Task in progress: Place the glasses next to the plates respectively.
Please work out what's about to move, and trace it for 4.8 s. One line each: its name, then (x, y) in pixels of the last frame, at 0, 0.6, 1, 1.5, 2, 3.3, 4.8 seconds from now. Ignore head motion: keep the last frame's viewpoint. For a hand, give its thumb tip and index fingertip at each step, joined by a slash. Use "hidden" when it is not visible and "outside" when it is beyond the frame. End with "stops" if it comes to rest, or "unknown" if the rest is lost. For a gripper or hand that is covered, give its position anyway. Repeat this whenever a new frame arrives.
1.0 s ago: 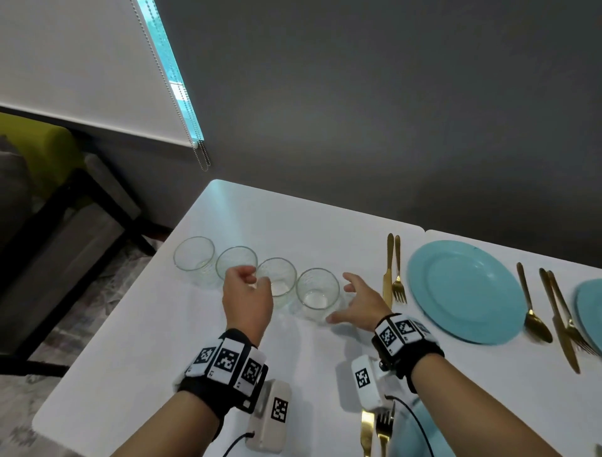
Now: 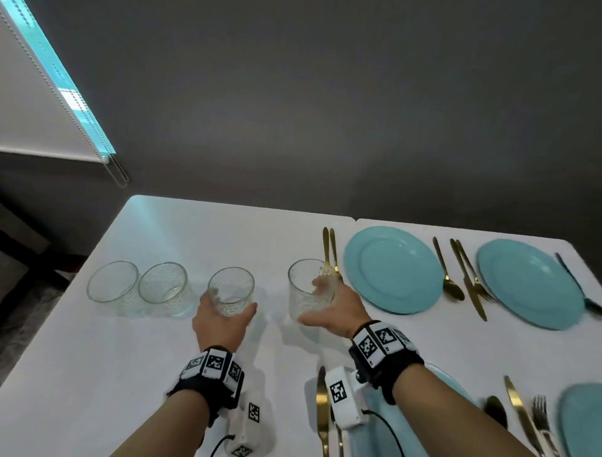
clear textured glass: (311, 287) (509, 342) outside outside stops
clear textured glass: (231, 290) (346, 296) (454, 313) (512, 322) (528, 326) (566, 355) (566, 355)
left hand: (254, 303)/(217, 291) (369, 325)/(336, 289) (478, 346)/(441, 304) (537, 356)/(494, 309) (550, 358)/(507, 313) (552, 369)/(504, 315) (149, 301)/(117, 281)
right hand: (300, 318)/(312, 282) (482, 355)/(502, 343) (588, 366)/outside outside outside outside (157, 313)/(186, 273)

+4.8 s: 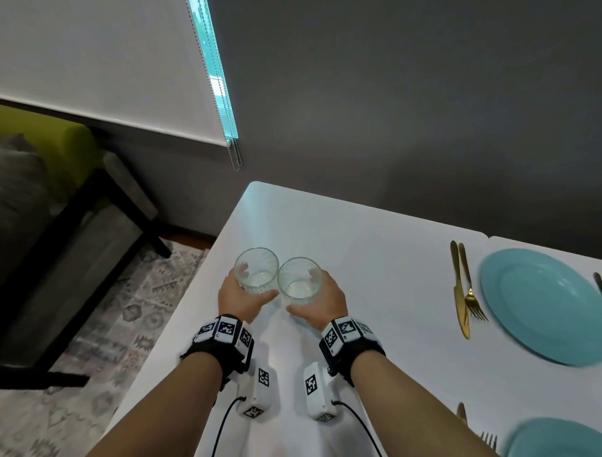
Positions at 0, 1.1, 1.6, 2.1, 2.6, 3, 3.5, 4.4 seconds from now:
clear textured glass: (300, 281) outside outside outside stops
clear textured glass: (257, 270) (533, 346) (559, 367) (563, 370) (571, 375) (584, 383) (598, 389) outside
left hand: (278, 293)/(246, 266) (546, 383)/(498, 331) (571, 404)/(518, 345) (571, 409)/(524, 352) (582, 412)/(525, 351) (594, 421)/(540, 359) outside/(555, 367) (593, 424)/(539, 360)
right hand: (287, 307)/(311, 270) outside outside outside outside outside outside outside

